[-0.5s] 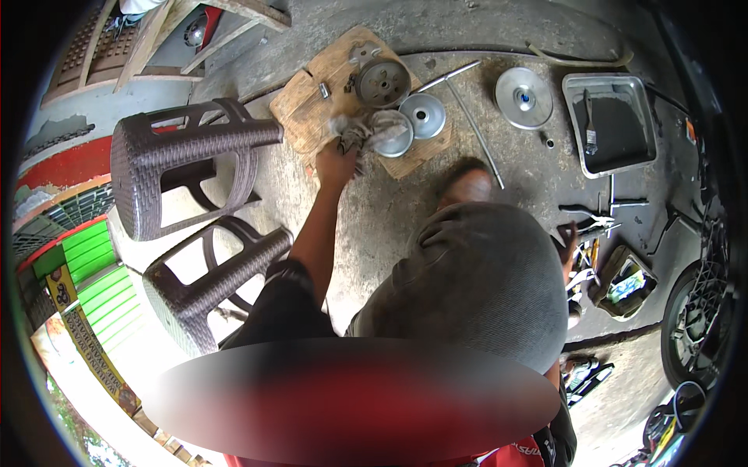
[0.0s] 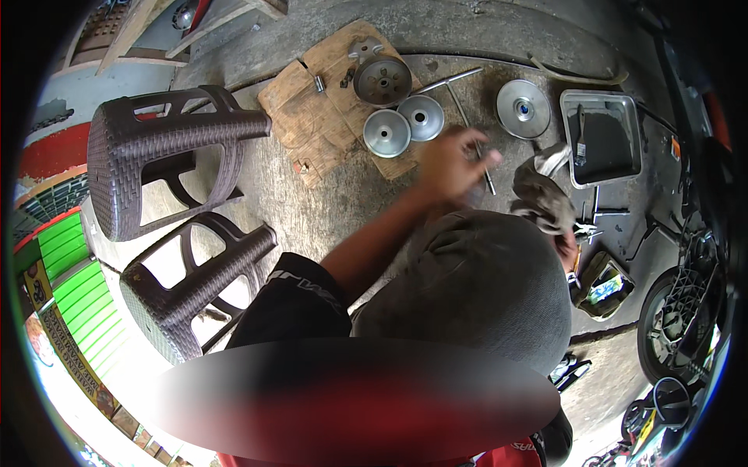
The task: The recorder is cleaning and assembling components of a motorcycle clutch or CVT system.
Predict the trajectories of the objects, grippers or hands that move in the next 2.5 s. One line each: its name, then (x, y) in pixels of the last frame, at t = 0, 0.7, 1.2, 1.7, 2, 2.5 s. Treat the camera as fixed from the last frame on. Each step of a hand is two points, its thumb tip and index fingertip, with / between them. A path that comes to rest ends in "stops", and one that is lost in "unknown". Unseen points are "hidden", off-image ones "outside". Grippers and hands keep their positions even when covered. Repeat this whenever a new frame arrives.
dirty grey rag: (542, 193) (558, 234) (591, 246) (566, 190) (570, 199) (566, 202)
shiny silver pulley disc: (421, 117) (549, 166) (568, 183) (570, 185) stops
left hand: (496, 170)/(482, 145) (535, 164)/(531, 143) (553, 126)/(584, 164) (571, 159)/(591, 181) (573, 159)/(589, 182) (565, 152)/(584, 181)
right hand: (544, 226)/(551, 208) (575, 242)/(569, 222) (612, 254)/(617, 234) (573, 201)/(588, 195) (577, 209)/(592, 207) (564, 215)/(575, 213)

